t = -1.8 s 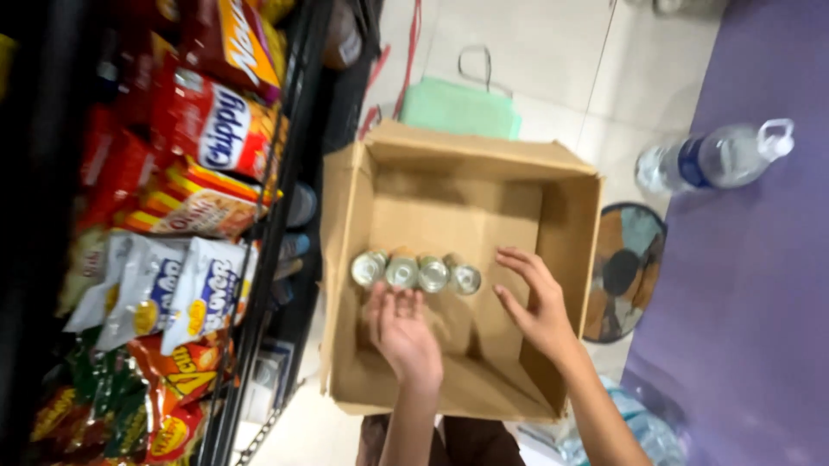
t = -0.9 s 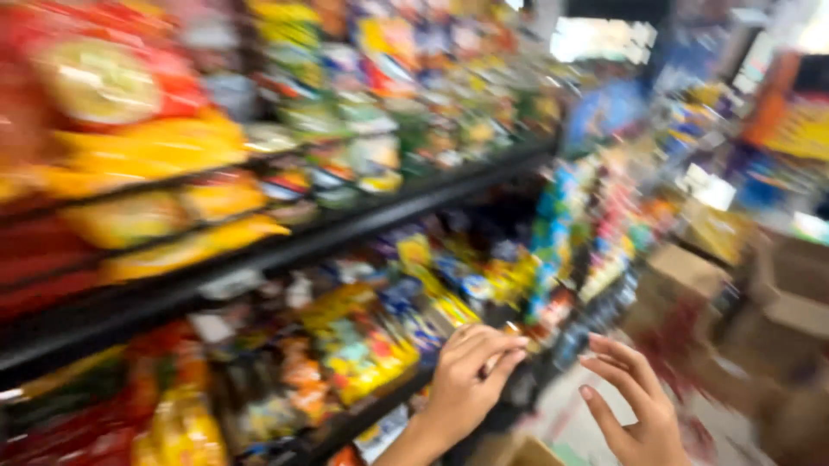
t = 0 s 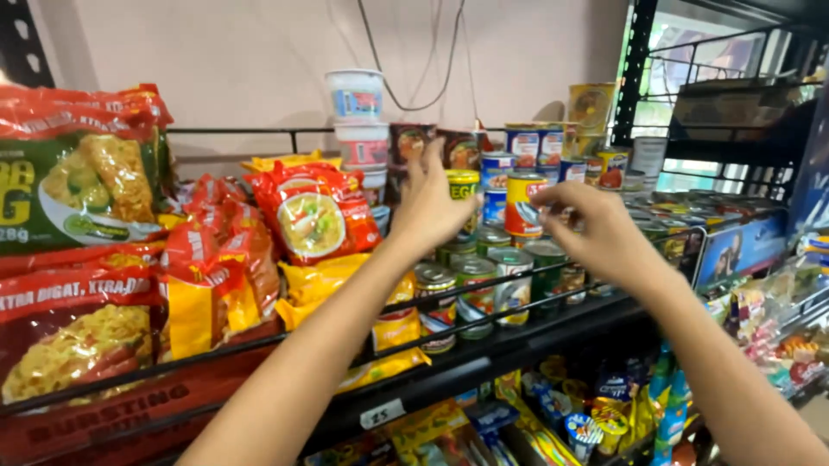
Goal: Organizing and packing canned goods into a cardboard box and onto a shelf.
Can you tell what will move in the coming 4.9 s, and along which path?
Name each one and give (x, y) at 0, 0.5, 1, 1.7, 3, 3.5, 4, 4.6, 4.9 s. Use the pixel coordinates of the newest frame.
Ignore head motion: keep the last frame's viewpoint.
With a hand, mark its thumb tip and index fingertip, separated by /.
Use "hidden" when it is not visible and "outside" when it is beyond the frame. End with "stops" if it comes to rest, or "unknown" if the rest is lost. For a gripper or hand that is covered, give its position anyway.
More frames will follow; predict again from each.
green Mega sardines can with yellow lid: (461, 198) (460, 196) (448, 193) (440, 117) hidden (420, 250) (420, 250) hidden hidden
green tuna can: (492, 241) (492, 241) (497, 240) (521, 177) (537, 214) (538, 223) (625, 242) outside outside
green tuna can: hidden hidden (456, 247) (456, 247) (456, 247) (458, 244) (499, 123) outside outside
left hand: (480, 194)/(442, 133) (474, 224)/(423, 164) (459, 235)/(423, 196) (475, 142)/(440, 134) (437, 262)/(430, 243) (442, 262)/(481, 231) (522, 111)/(518, 66) outside outside
right hand: (539, 219)/(534, 199) (506, 243)/(480, 219) (497, 246)/(479, 228) (535, 154)/(551, 103) (541, 178)/(545, 146) (547, 185)/(547, 160) (644, 221)/(652, 175) outside outside

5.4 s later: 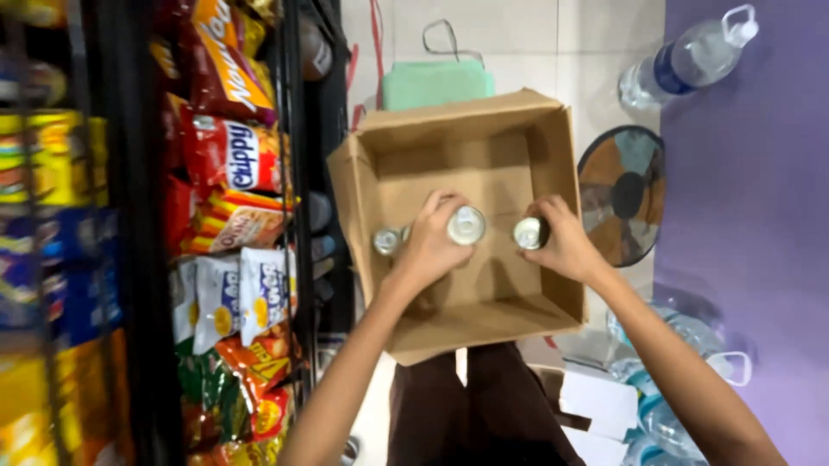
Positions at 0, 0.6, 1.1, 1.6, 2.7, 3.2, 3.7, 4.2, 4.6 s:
green tuna can: (530, 233) (489, 221) (489, 213) (489, 213) hidden hidden hidden hidden hidden
green tuna can: (465, 225) (457, 207) (482, 211) (508, 232) (491, 222) stops
left hand: (469, 241)/(466, 204) (470, 222)/(445, 192) (489, 228)/(477, 194) (519, 239)/(504, 217) (471, 237)/(459, 209) stops
right hand: (522, 250)/(526, 215) (489, 237)/(491, 212) (503, 226)/(508, 199) (525, 217)/(511, 213) (487, 235)/(492, 205) (482, 238)/(486, 204) (483, 229)/(482, 206) stops

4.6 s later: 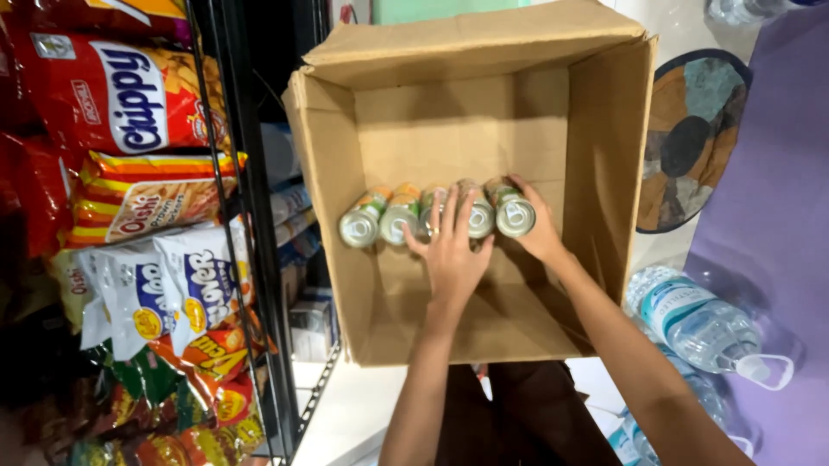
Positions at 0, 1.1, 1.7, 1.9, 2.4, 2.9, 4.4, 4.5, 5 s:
green tuna can: (513, 214) (530, 217) stops
left hand: (491, 237)/(471, 192) (430, 439)/(423, 445) unknown
right hand: (498, 218)/(510, 178) (635, 355)/(638, 323) unknown

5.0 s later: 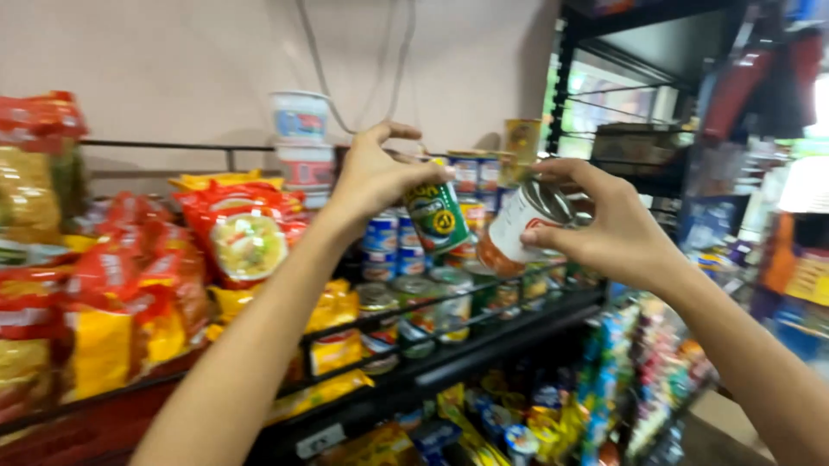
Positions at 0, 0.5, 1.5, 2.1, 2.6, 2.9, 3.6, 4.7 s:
green Mega sardines can with yellow lid: (437, 214) (626, 408) outside outside outside outside outside outside
white corned beef can: (521, 228) outside outside outside outside outside outside hidden
left hand: (445, 175)/(421, 140) (664, 379)/(642, 359) outside outside outside outside outside outside
right hand: (528, 237)/(534, 169) (723, 458)/(722, 400) outside outside outside outside outside outside

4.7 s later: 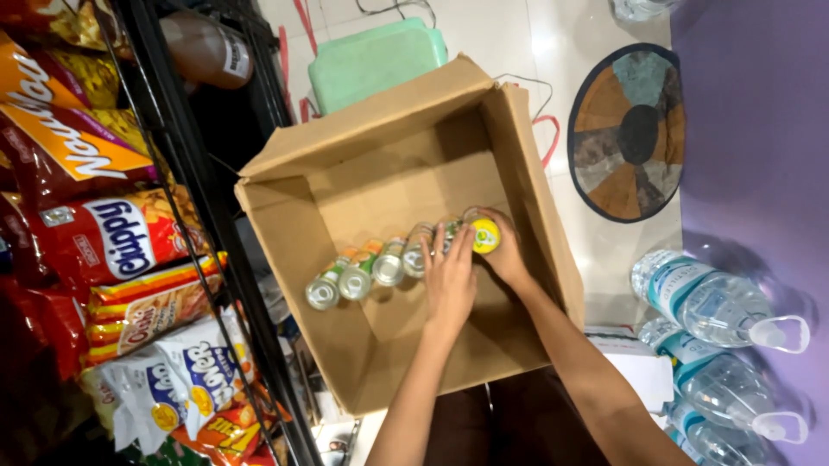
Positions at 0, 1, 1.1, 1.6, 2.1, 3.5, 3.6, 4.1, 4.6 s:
left hand: (470, 271)/(470, 228) (477, 270)/(466, 228) (470, 267)/(460, 237) (326, 424)/(316, 422) unknown
right hand: (472, 241)/(480, 210) (473, 247)/(499, 208) (479, 262)/(507, 223) (513, 331)/(506, 314) unknown

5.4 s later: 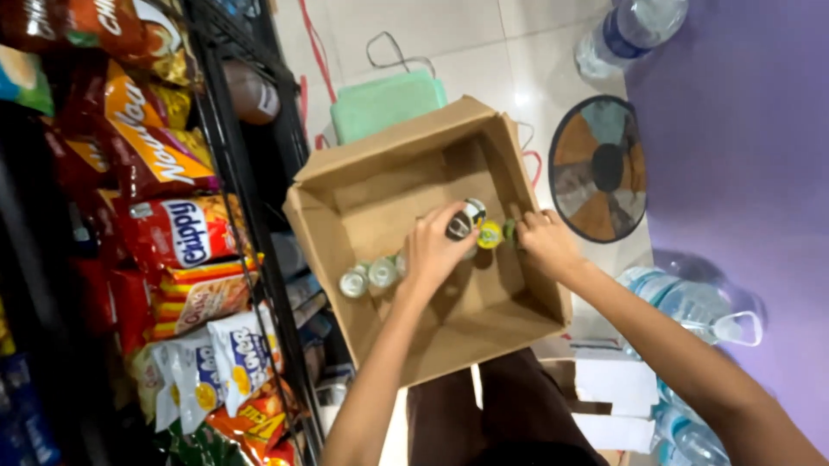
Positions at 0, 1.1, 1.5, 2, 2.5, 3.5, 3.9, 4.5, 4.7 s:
red and black labelled can: (464, 221) (468, 214) (467, 211) (505, 203) (504, 230) (500, 237) (502, 244) stops
light green can with red logo: (513, 232) (495, 215) (494, 213) hidden hidden hidden hidden hidden hidden
left hand: (477, 230)/(463, 207) (475, 227)/(471, 204) (476, 224)/(469, 201) (506, 209)/(507, 188) (514, 224)/(510, 204) (498, 219)/(497, 227) (501, 224)/(501, 230) (498, 219)/(498, 223) (498, 226)/(499, 227)
right hand: (525, 247)/(523, 228) (510, 222)/(508, 198) (509, 226)/(504, 198) (511, 252)/(510, 244) (516, 239)/(504, 233) (513, 236)/(503, 229) (515, 249)/(502, 260) (517, 242)/(510, 242) (517, 244)/(514, 239)

